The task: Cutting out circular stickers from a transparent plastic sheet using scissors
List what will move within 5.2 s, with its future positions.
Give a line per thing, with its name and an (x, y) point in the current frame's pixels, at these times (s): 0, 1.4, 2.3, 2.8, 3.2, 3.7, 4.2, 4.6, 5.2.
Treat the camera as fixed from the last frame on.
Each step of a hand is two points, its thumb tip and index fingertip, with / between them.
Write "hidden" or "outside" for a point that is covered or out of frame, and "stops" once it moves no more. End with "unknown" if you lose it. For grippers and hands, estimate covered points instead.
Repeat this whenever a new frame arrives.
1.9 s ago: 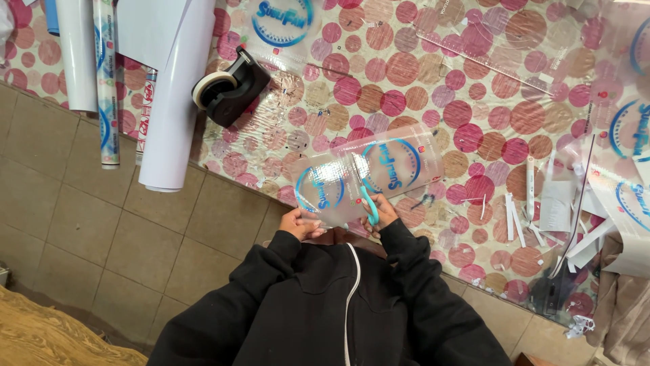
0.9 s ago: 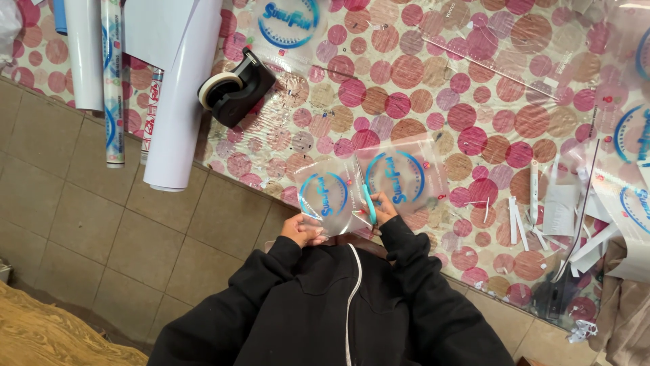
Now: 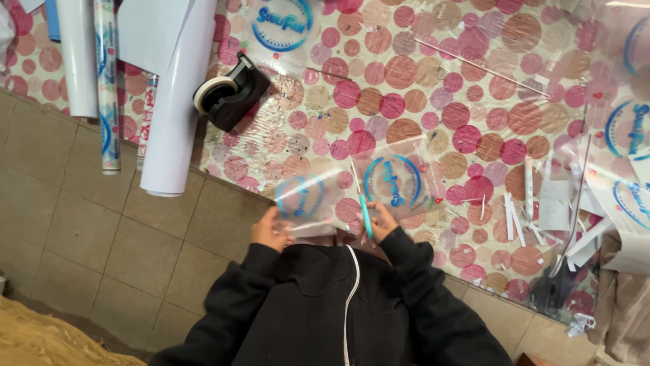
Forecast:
turquoise-handled scissors: (363, 201) (425, 154) (451, 156) (445, 165) (419, 180) (401, 185) (399, 195) (417, 224) (616, 289)
small clear piece with one blue logo: (303, 197) (397, 179) (389, 166) (302, 1) (290, 15) (304, 38) (301, 27) stops
small clear piece with one blue logo: (393, 182) (402, 176) (391, 166) (302, 4) (289, 17) (303, 40) (299, 28) stops
left hand: (290, 232)/(289, 211) (379, 197)/(369, 184) (370, 165)/(371, 146) outside outside (304, 9)/(312, 6) (285, 55)/(308, 25) (286, 33)/(287, 15) (425, 152)/(443, 140)
right hand: (357, 216)/(363, 208) (427, 165)/(438, 141) (425, 172)/(457, 147) (408, 175)/(457, 158) (386, 184)/(439, 173) (367, 189)/(418, 181) (368, 197)/(416, 193) (397, 226)/(422, 227) (608, 254)/(604, 278)

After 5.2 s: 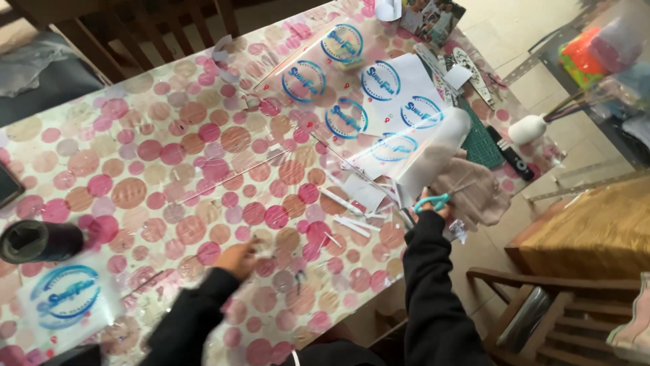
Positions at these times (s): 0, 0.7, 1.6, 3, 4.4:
turquoise-handled scissors: (445, 197) (352, 245) (349, 310) (325, 306) (314, 306)
large clear sheet with blue logos: (364, 100) (345, 146) (277, 231) stops
left hand: (260, 259)/(263, 239) (311, 218)/(293, 201) (301, 339)/(274, 310) (298, 306)/(295, 303) (296, 309)/(295, 316)
right hand: (418, 186)/(437, 197) (328, 262)/(341, 258) (352, 324)/(341, 313) (330, 316)/(322, 320) (319, 317)/(314, 323)

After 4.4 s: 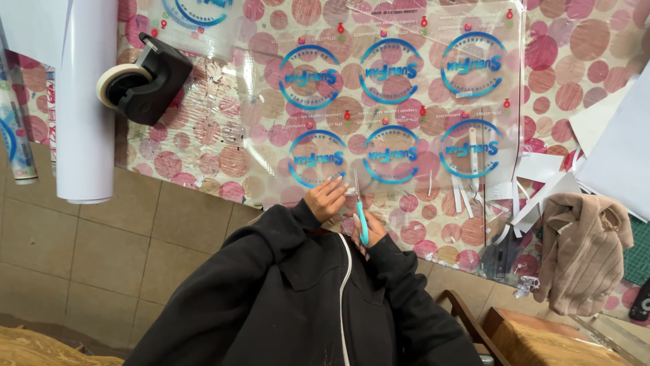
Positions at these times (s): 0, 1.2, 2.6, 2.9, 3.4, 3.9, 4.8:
turquoise-handled scissors: (360, 205) (360, 191) (364, 174) (364, 173) (367, 166) (365, 156) (362, 143)
large clear sheet with blue logos: (390, 113) (389, 122) (396, 131) (396, 134) (398, 139) (397, 141) (401, 147)
left hand: (348, 194)/(341, 197) (351, 204)/(345, 207) (354, 218)/(351, 218) (356, 221)/(353, 220) (358, 226)/(356, 225) (360, 233)/(358, 233) (366, 245)/(364, 244)
right hand: (356, 217)/(346, 216) (355, 197)/(348, 201) (358, 181)/(356, 191) (356, 182)/(355, 192) (357, 176)/(357, 180) (358, 164)/(356, 169) (353, 151)/(357, 164)

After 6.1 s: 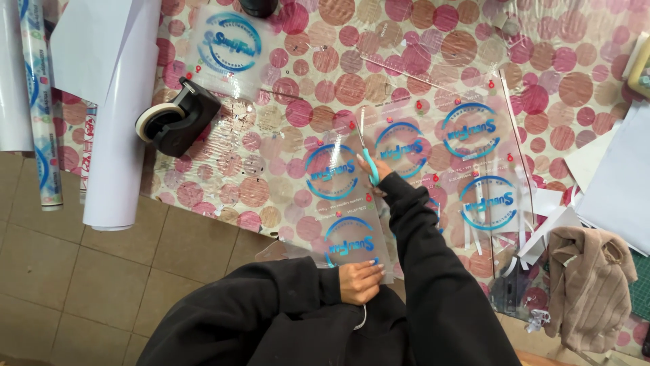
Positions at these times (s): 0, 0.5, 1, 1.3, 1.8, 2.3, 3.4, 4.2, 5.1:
turquoise-handled scissors: (366, 153) (363, 149) (406, 185) (458, 256) (462, 265) (459, 275) (464, 278) hidden hidden
large clear sheet with blue logos: (416, 180) (422, 181) (444, 178) (444, 178) (444, 178) (452, 172) (463, 180) stops
clear strip with two blue logos: hidden hidden (328, 201) (320, 178) (314, 172) stops
left hand: (378, 283)/(375, 285) (378, 282)/(376, 283) (366, 271)/(360, 271) (336, 242)/(340, 240) (373, 260)/(376, 237) (418, 246)/(404, 233) (439, 234)/(400, 220) (452, 219)/(397, 206) (460, 247)/(450, 219)
right hand: (357, 155)/(360, 168) (351, 155)/(354, 157) (392, 199)/(392, 184) (445, 258)/(448, 251) (450, 273)/(454, 259) (452, 286)/(447, 274) (459, 287)/(451, 275) unknown

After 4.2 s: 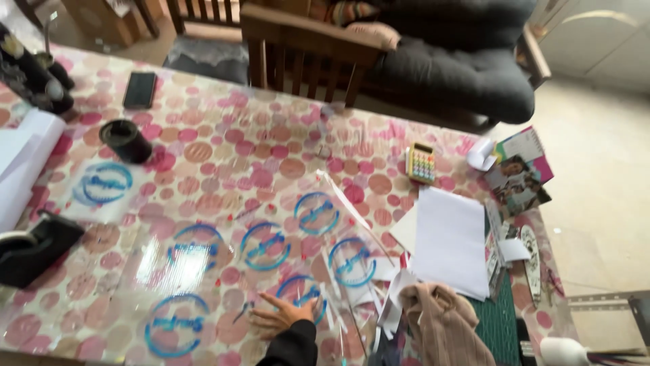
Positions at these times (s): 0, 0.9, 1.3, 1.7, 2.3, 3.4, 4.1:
turquoise-handled scissors: hidden hidden hidden (350, 317) (305, 365) outside (268, 350)
large clear sheet with blue logos: (309, 256) (309, 256) (309, 256) (310, 242) (277, 262) (263, 254) (267, 256)
left hand: (318, 299)/(258, 294) (336, 330)/(300, 292) (319, 328)/(291, 294) (290, 296)/(279, 303) (213, 300)/(209, 297) (209, 305)/(200, 295) (255, 325)/(255, 330)

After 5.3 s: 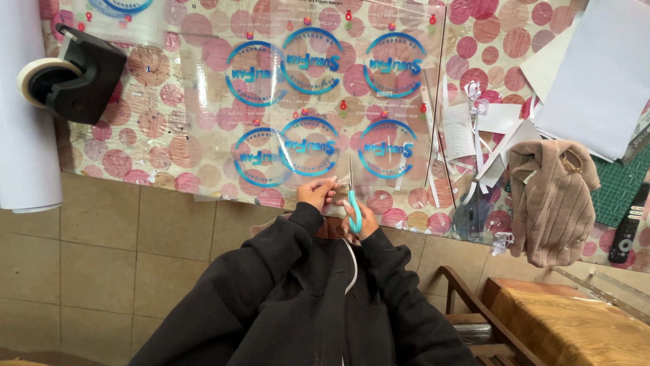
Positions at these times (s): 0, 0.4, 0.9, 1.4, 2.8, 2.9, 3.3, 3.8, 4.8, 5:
turquoise-handled scissors: (351, 195) (352, 194) (353, 189) (356, 184) (357, 174) (356, 174) (356, 167) (355, 160) (352, 151) (353, 146)
large clear sheet with blue logos: (350, 105) (351, 106) (352, 115) (354, 120) (352, 133) (351, 133) (350, 137) (352, 140) (348, 144) (347, 145)
left hand: (336, 178)/(335, 178) (335, 181)/(335, 182) (337, 189)/(335, 188) (339, 195)/(339, 198) (341, 208)/(341, 210) (341, 209)/(341, 211) (344, 213)/(344, 213) (345, 219)/(344, 217) (342, 222)/(342, 221) (343, 226)/(344, 224)
right hand: (346, 201)/(338, 202) (342, 201)/(338, 201) (343, 197)/(340, 198) (346, 191)/(343, 190) (346, 182)/(347, 188) (349, 180)/(350, 186) (347, 174)/(348, 183) (345, 166)/(347, 176) (339, 160)/(345, 170) (343, 150)/(348, 162)

